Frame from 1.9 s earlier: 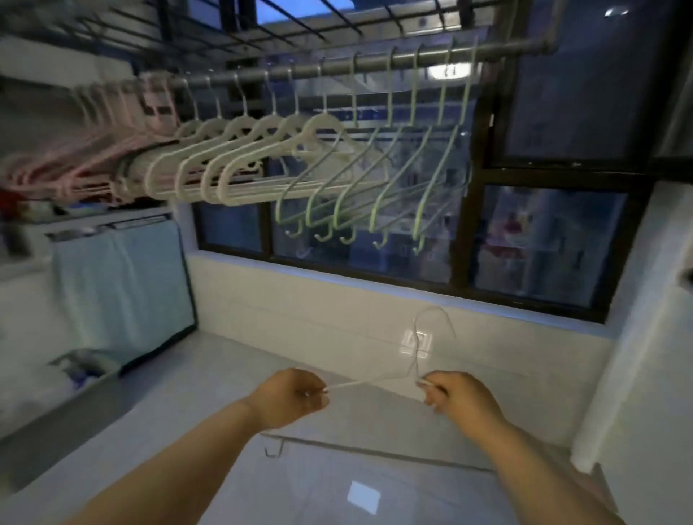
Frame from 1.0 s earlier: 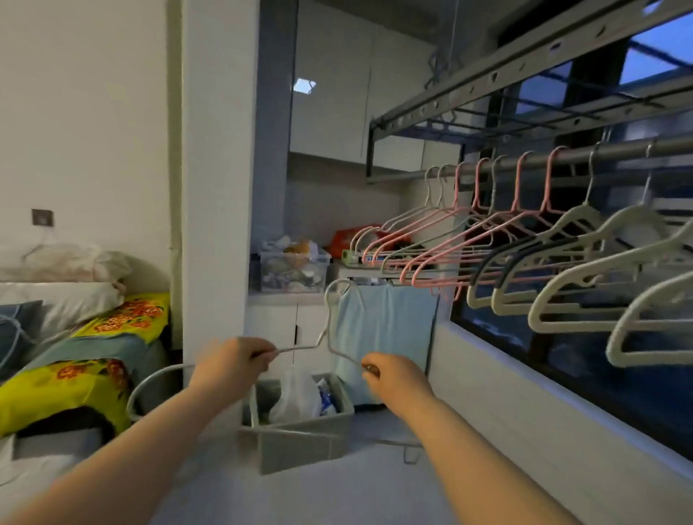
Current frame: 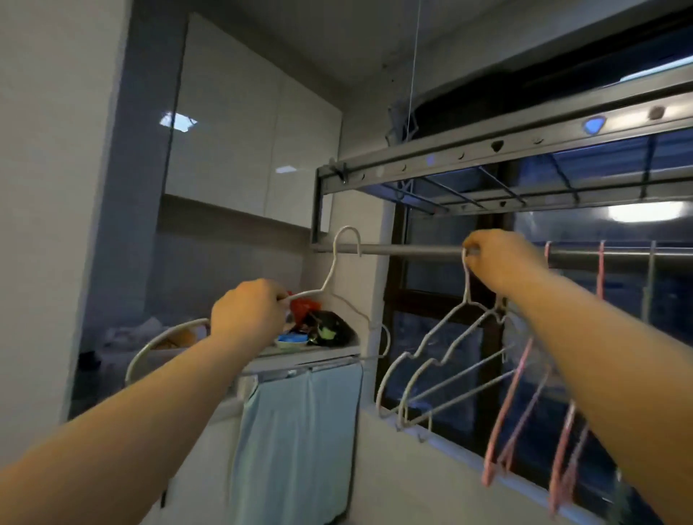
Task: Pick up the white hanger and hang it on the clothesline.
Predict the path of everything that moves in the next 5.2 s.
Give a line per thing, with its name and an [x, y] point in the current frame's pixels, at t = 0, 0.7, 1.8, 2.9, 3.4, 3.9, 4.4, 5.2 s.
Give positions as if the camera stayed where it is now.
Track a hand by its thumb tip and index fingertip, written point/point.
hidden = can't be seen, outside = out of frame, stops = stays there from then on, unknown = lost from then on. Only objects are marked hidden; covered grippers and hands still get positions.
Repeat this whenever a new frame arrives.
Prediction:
white hanger: [301, 330] [405, 306] [413, 332] [563, 398] stops
left hand: [286, 295]/[288, 303] [382, 275]/[383, 279] [405, 300]/[395, 298] unknown
right hand: [470, 250]/[461, 246] [488, 258]/[489, 235] [486, 268]/[487, 232] unknown

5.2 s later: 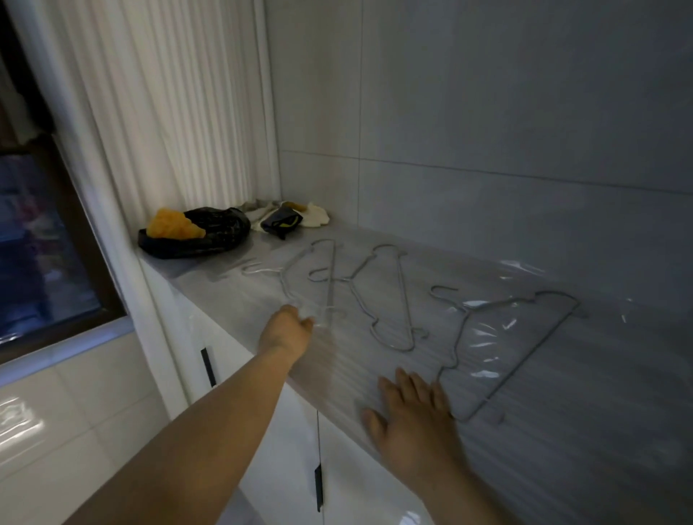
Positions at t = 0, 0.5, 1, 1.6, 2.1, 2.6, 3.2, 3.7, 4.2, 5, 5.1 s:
white hanger: [309, 279] [311, 285] [320, 293] [244, 281] [7, 451] hidden hidden hidden hidden hidden hidden
left hand: [308, 315]/[292, 307] [312, 315]/[296, 315] [266, 323]/[273, 320] [85, 330]/[96, 343] unknown
right hand: [366, 410]/[381, 397] [365, 418]/[380, 418] [366, 427]/[381, 434] [328, 338]/[345, 309] [37, 370]/[47, 348] unknown

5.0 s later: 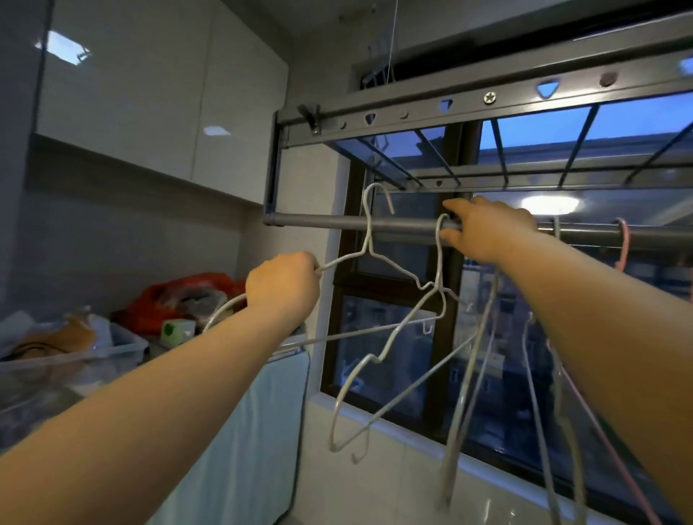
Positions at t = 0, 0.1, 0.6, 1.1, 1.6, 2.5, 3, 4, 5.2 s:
white hanger: [352, 301] [359, 304] [353, 316] [371, 320] [376, 332] stops
left hand: [313, 264]/[312, 270] [322, 268]/[321, 272] [318, 287]/[318, 290] [338, 293]/[338, 294] [368, 276]/[361, 254] unknown
right hand: [439, 224]/[443, 193] [433, 227]/[438, 199] [430, 232]/[437, 209] [439, 234]/[445, 213] [461, 218]/[471, 184] unknown

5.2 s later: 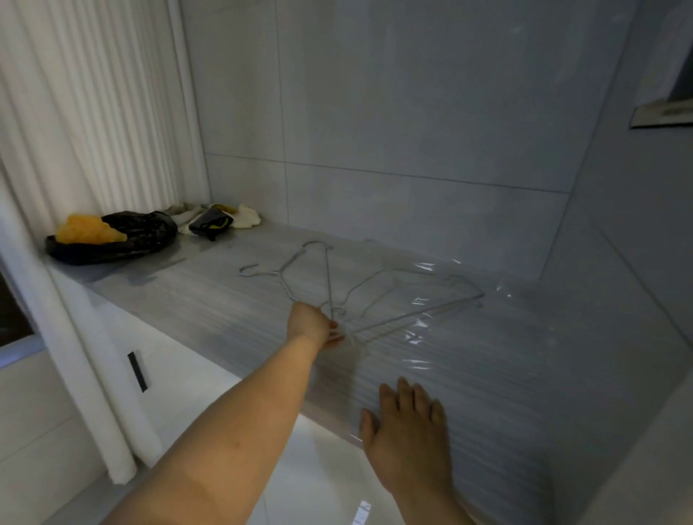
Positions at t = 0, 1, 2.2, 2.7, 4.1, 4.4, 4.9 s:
right hand: [361, 428]/[379, 437] outside/[24, 326] unknown

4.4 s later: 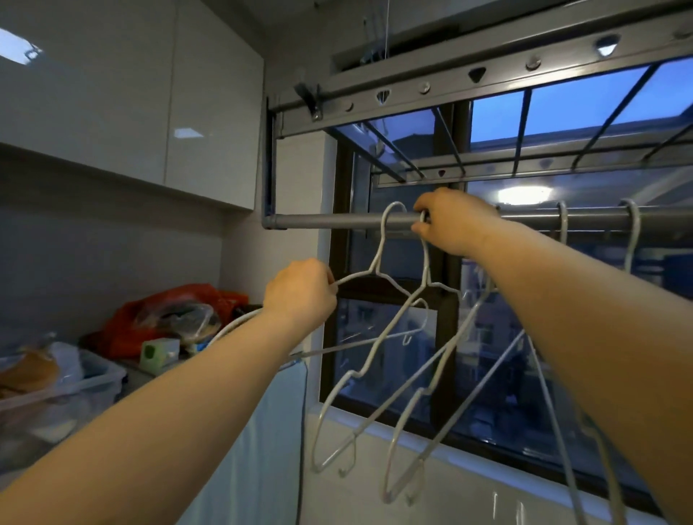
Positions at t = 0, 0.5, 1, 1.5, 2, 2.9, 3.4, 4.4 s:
white hanger: [357, 314] [353, 323] [357, 334] stops
left hand: [334, 278]/[331, 282] [328, 292]/[326, 294] [352, 276]/[337, 242] unknown
right hand: [410, 221]/[410, 207] [407, 221]/[407, 199] [439, 217]/[443, 178] outside unknown

